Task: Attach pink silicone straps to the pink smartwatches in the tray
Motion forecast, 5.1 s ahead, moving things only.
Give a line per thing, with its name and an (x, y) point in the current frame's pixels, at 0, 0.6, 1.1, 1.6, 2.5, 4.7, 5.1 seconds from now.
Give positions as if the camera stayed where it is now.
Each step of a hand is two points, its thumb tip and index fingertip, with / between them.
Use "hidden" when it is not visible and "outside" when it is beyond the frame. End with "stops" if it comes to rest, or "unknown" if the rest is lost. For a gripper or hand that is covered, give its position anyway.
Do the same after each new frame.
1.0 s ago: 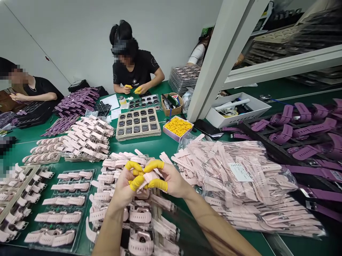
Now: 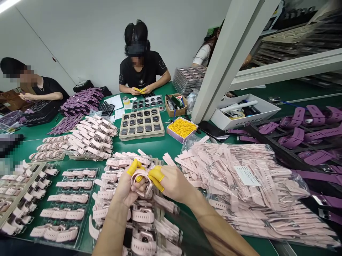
pink smartwatch with strap: (142, 183) (139, 182) (142, 183) (142, 184) (118, 245) hidden hidden
left hand: (139, 161)/(140, 172) (138, 165)/(134, 167) (151, 180)/(149, 175) (151, 182)/(145, 173) (117, 235)/(125, 229) unknown
right hand: (152, 177)/(150, 178) (149, 180)/(149, 183) (149, 183)/(147, 181) (149, 184)/(148, 184) (158, 184)/(153, 175) unknown

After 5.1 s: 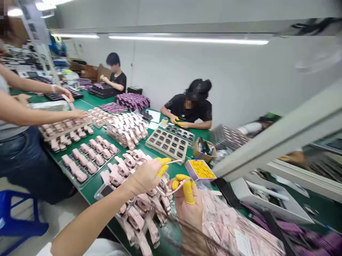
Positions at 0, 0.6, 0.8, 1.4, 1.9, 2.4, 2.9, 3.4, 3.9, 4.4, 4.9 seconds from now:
pink smartwatch with strap: (172, 181) (178, 177) (175, 175) (178, 176) (168, 172) (160, 163) (161, 164) (174, 173) (172, 171) (169, 169) (170, 174)
left hand: (161, 170)/(169, 165) (169, 172)/(180, 164) (169, 168)/(179, 159) (169, 171)/(184, 160) (169, 162)/(175, 159) (159, 147)/(161, 149) (160, 149)/(163, 150) (174, 174)/(181, 168) (172, 163)/(170, 158) (169, 161)/(165, 169) (172, 169)/(166, 172)

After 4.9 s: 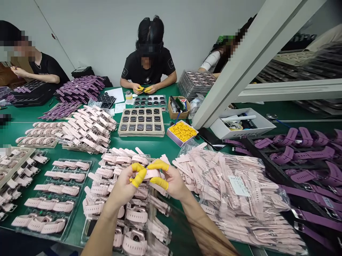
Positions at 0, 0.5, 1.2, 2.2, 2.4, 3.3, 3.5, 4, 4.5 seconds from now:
pink smartwatch with strap: (118, 238) (118, 238) (118, 238) (118, 238) (118, 238) (118, 238) (118, 238) (113, 236) (113, 227)
pink smartwatch with strap: (150, 176) (152, 177) (150, 184) (148, 185) (139, 195) (89, 238) (89, 238) (87, 232) (87, 222)
left hand: (148, 173)/(144, 177) (152, 172)/(145, 179) (153, 180)/(143, 174) (154, 181)/(147, 171) (139, 194)/(140, 182) (80, 234)/(85, 228) (75, 245)/(74, 240) outside/(76, 240) (98, 247)/(89, 228)
right hand: (152, 181)/(147, 170) (151, 182)/(148, 171) (153, 194)/(148, 181) (153, 191)/(148, 180) (160, 195)/(154, 172) (156, 186)/(151, 171) (157, 182)/(152, 168) (158, 177)/(153, 167) (156, 177)/(152, 167)

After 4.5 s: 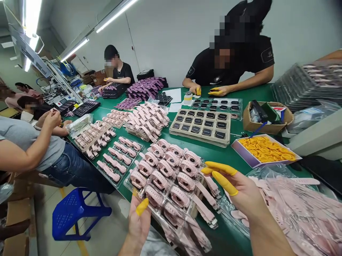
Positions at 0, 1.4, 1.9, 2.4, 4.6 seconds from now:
clear plastic tray of pink watches: (165, 178) (114, 153) (116, 153) (116, 149) (116, 149)
left hand: (144, 198)/(138, 184) (97, 166)/(97, 162) (100, 167)/(100, 171) (106, 172)/(104, 167) (198, 160)/(212, 151)
right hand: (212, 174)/(207, 164) (225, 167)/(220, 161) (209, 169)/(208, 166) (207, 173)/(211, 179) (215, 164)/(213, 157)

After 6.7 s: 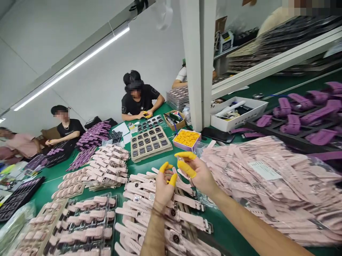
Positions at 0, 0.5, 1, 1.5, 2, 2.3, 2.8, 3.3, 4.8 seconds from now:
pink smartwatch with strap: (182, 174) (202, 173) (199, 172) (177, 185) (175, 187) (176, 187) (171, 179) (171, 176) (156, 177)
left hand: (175, 174)/(169, 164) (185, 181)/(176, 167) (170, 178)/(172, 178) (172, 177)/(176, 170) (169, 181)/(168, 168) (172, 187)/(177, 181) (165, 172)/(167, 173) (167, 176)/(166, 168) (143, 168)/(149, 169)
right hand: (178, 163)/(176, 156) (206, 155)/(209, 151) (206, 155)/(207, 146) (173, 180)/(173, 170) (175, 183)/(174, 175) unknown

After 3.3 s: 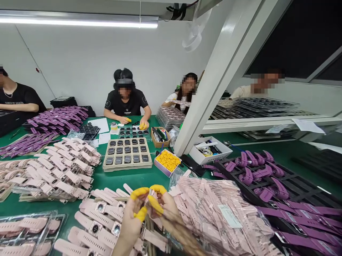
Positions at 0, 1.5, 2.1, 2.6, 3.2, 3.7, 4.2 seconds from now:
pink smartwatch with strap: (150, 204) (132, 202) (133, 204) (134, 206) (147, 204) (144, 204) (142, 205)
left hand: (145, 204)/(145, 191) (120, 188)/(125, 188) (121, 191)/(123, 188) (123, 191)/(128, 187) (149, 207)/(151, 194) (138, 200)/(136, 187) (136, 201)/(138, 210)
right hand: (146, 199)/(145, 192) (142, 209)/(139, 201) (145, 211)/(146, 205) (143, 215)/(140, 210) (150, 204)/(149, 204) (148, 211)/(143, 208) (144, 213)/(142, 205)

